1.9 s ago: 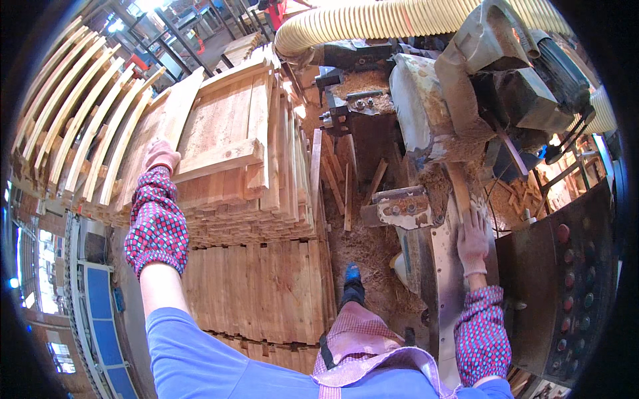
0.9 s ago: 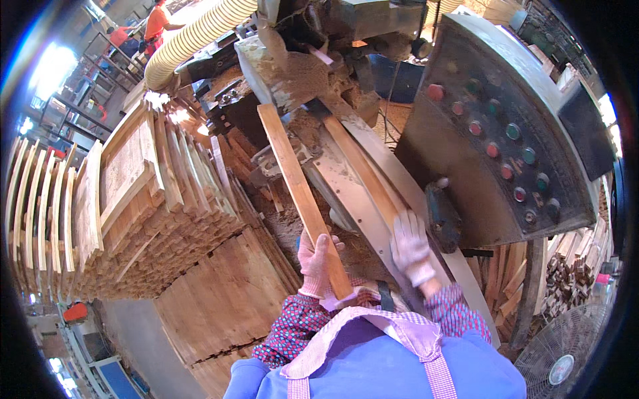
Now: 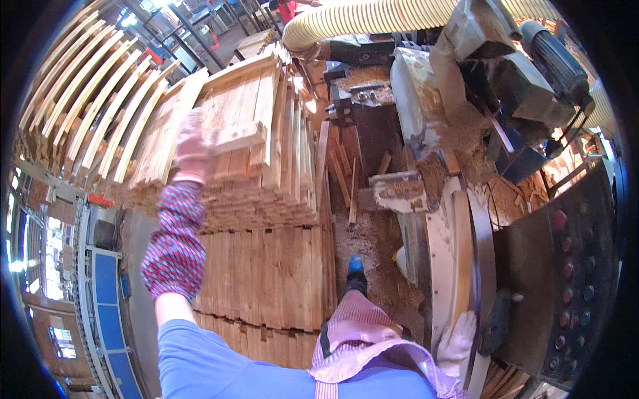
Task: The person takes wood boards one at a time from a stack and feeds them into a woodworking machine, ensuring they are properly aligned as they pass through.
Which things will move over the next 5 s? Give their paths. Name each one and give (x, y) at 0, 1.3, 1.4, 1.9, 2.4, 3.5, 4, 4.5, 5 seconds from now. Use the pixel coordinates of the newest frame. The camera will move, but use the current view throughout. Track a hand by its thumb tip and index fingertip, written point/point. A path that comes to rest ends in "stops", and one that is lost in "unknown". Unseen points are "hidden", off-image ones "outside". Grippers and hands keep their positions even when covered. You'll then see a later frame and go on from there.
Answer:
curved wooden board: (182, 120) (475, 293) (471, 249) hidden hidden hidden hidden hidden hidden
curved wooden board: (165, 125) (411, 253) (407, 250) (408, 222) (467, 218) hidden hidden hidden hidden
curved wooden board: hidden hidden hidden hidden (187, 106) (392, 234) (467, 217) hidden hidden
curved wooden board: hidden hidden hidden hidden hidden (363, 231) (386, 239) (435, 246) (466, 198)
curved wooden board: hidden hidden hidden hidden hidden (177, 149) (177, 149) (177, 149) (184, 133)
left hand: (223, 131)/(205, 111) (407, 275)/(414, 272) (404, 275)/(410, 272) (409, 274)/(410, 259) (183, 133)/(163, 117) (384, 287)/(384, 265) (397, 288)/(397, 271) (397, 286)/(396, 253) (163, 180)/(160, 175)
right hand: (450, 330)/(466, 314) (447, 348)/(463, 336) (459, 311)/(471, 298) (405, 303)/(425, 274) (455, 285)/(468, 269) (387, 340)/(421, 301) (464, 281)/(479, 268) (420, 335)/(446, 310) (465, 249)/(473, 231)

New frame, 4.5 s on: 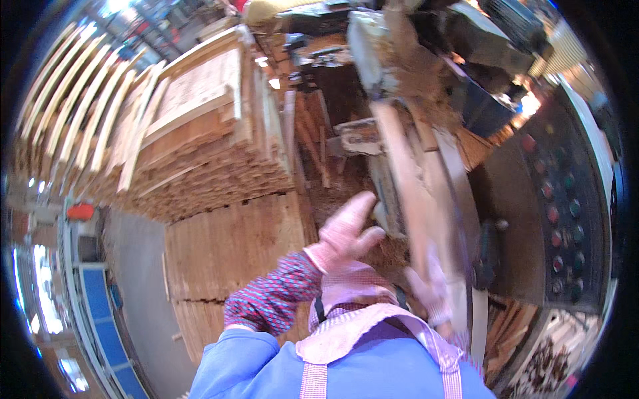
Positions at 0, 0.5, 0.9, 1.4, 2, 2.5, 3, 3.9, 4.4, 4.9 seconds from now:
curved wooden board: (406, 185) (430, 140) hidden hidden hidden hidden hidden hidden hidden hidden
curved wooden board: (142, 133) (149, 119) (249, 150) (443, 203) (427, 134) hidden hidden hidden hidden hidden
curved wooden board: hidden hidden hidden (140, 101) (148, 90) (150, 91) (142, 109) (144, 129) (146, 155) (203, 125)
curved wooden board: hidden hidden hidden hidden hidden hidden hidden hidden (134, 169) (190, 142)
left hand: (375, 224)/(367, 192) (134, 169)/(130, 165) (296, 212)/(296, 191) (149, 122)/(124, 115) (136, 119)/(128, 111) (145, 119)/(139, 112) (125, 163)/(122, 150) (132, 197)/(123, 175) (165, 197)/(158, 197) (262, 175)/(253, 156)
right hand: (409, 276)/(431, 247) (438, 188)/(443, 170) (332, 233)/(338, 185) (444, 277)/(457, 260) (428, 172)/(432, 154) (432, 218)/(431, 202) (402, 200)/(401, 185) (205, 57)/(207, 47) (184, 75)/(185, 64) (285, 205)/(278, 148)

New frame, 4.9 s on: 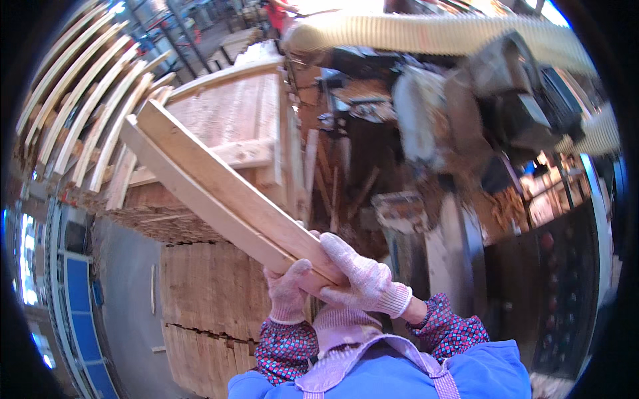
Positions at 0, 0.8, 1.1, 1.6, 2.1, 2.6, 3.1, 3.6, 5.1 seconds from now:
curved wooden board: (240, 188) (453, 311) (454, 227) hidden hidden hidden hidden hidden hidden
curved wooden board: (220, 204) (400, 287) (398, 274) (427, 282) (454, 246) hidden hidden hidden hidden
curved wooden board: hidden (386, 283) (384, 273) (394, 268) (405, 261) (400, 223) (453, 248) (456, 204) hidden
curved wooden board: hidden hidden hidden hidden hidden (143, 166) (143, 166) (149, 119) hidden
curved wooden board: hidden hidden hidden hidden hidden hidden hidden (134, 126) (370, 251)
left hand: (306, 261)/(292, 231) (400, 329)/(401, 311) (396, 321)/(402, 297) (401, 310)/(400, 292) (405, 318)/(403, 296) (413, 299)/(411, 284) (150, 160)/(129, 142) (132, 170)/(127, 163) (394, 286)/(387, 270)
right hand: (327, 293)/(329, 235) (432, 370)/(447, 356) (454, 278)/(460, 265) (429, 337)/(435, 313) (446, 310)/(456, 293) (418, 319)/(433, 288) (451, 313)/(462, 298) (452, 234)/(457, 216) (405, 307)/(421, 271)

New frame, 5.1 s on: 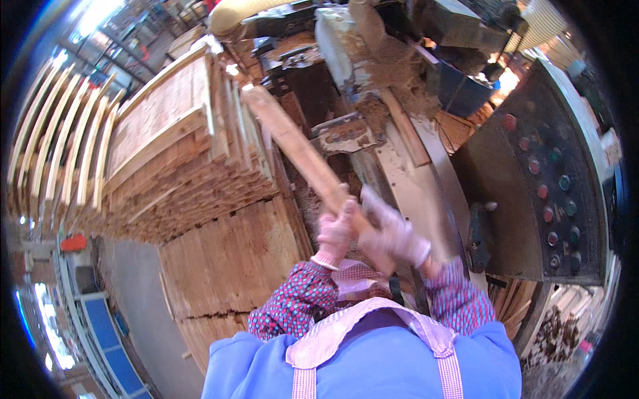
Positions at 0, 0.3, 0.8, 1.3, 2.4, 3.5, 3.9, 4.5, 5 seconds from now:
curved wooden board: (315, 175) (425, 221) (405, 122) hidden hidden hidden hidden hidden hidden
curved wooden board: (152, 150) (152, 150) (159, 158) (224, 195) hidden hidden hidden hidden hidden
curved wooden board: (156, 157) (156, 157) (161, 167) (213, 210) (333, 160) hidden hidden hidden hidden
curved wooden board: (162, 78) (162, 78) (162, 78) (162, 78) (162, 78) (167, 102) (224, 166) (430, 209) (398, 114)
left hand: (348, 203)/(341, 191) (198, 130)/(163, 137) (160, 146)/(157, 151) (253, 221)/(247, 203) (347, 178)/(334, 161) (201, 108)/(195, 88) (288, 234)/(254, 180) (215, 111)/(197, 106) (209, 115)/(219, 111)
right hand: (368, 224)/(377, 184) (429, 293)/(449, 267) (414, 151)/(418, 133) (321, 279)/(313, 242) (373, 242)/(380, 207) (285, 143)/(282, 127) (264, 182)/(242, 191) (436, 279)/(451, 259) (398, 145)/(403, 129)

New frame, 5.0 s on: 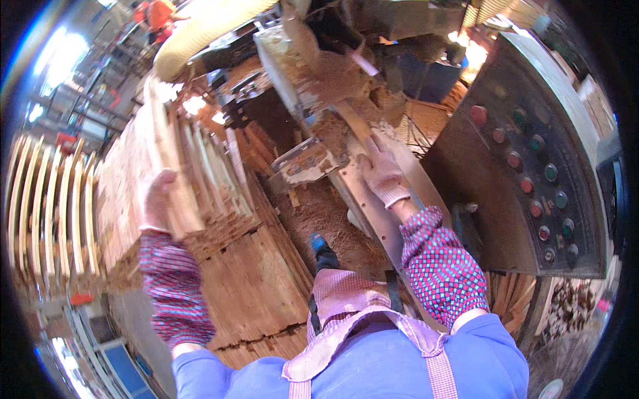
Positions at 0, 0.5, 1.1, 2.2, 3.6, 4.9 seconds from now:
curved wooden board: (174, 160) (396, 245) hidden hidden hidden hidden
curved wooden board: (160, 162) (306, 225) (305, 196) hidden hidden hidden
curved wooden board: hidden hidden (153, 166) (209, 189) hidden hidden
curved wooden board: hidden hidden (143, 171) (199, 196) (288, 197) hidden
curved wooden board: hidden hidden hidden (138, 179) (138, 179) (323, 232)
curved wooden board: hidden hidden hidden (129, 184) (129, 184) (308, 257)
left hand: (168, 176)/(177, 168) (332, 246)/(327, 234) (349, 233)/(340, 218) (219, 205)/(214, 186) (331, 226)/(323, 211) (343, 251)/(322, 233)
right hand: (362, 162)/(365, 142) (413, 307)/(427, 280) (366, 257)/(368, 218) (323, 227)/(322, 194) (341, 246)/(336, 208) (352, 299)/(356, 256)

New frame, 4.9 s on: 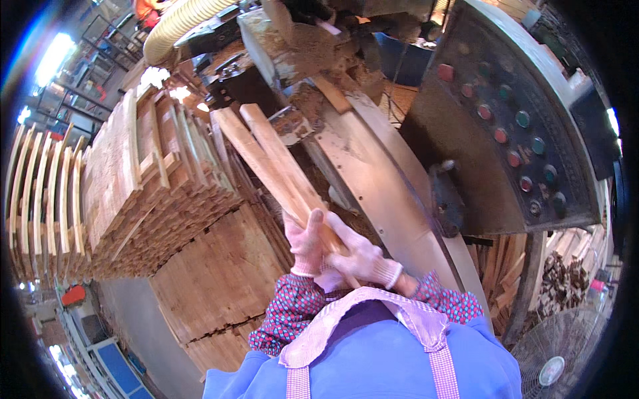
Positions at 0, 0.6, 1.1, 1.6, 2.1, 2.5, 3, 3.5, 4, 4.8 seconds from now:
curved wooden board: (292, 175) (339, 99) hidden hidden hidden hidden hidden hidden hidden hidden
curved wooden board: (272, 182) (286, 164) (369, 182) (310, 89) hidden hidden hidden hidden hidden hidden
curved wooden board: (133, 140) (133, 140) (133, 140) (129, 132) (299, 168) (365, 153) hidden hidden hidden hidden
curved wooden board: (124, 143) (124, 143) (124, 143) (121, 136) (281, 172) (290, 169) (283, 141) (348, 119) hidden hidden
curved wooden board: hidden hidden hidden hidden (122, 155) (122, 155) (122, 155) (120, 143) (172, 152) (346, 109)
curved wooden board: hidden hidden hidden hidden (111, 162) (111, 162) (111, 162) (109, 149) (158, 161) (263, 163)
left hand: (318, 210)/(297, 195) (316, 204)/(301, 187) (256, 171)/(234, 149) (133, 159)/(126, 155) (293, 195)/(292, 183) (305, 198)/(302, 186) (312, 187)/(299, 168) (134, 175)/(111, 165) (189, 182)/(187, 173) (290, 190)/(293, 185)
right hand: (330, 261)/(333, 217) (360, 138)/(360, 122) (400, 260)/(413, 232) (349, 129)/(348, 113) (338, 251)/(348, 204) (391, 224)/(396, 203) (331, 225)/(339, 182) (380, 181)/(383, 162) (268, 195)/(268, 160) (363, 148)/(364, 133)

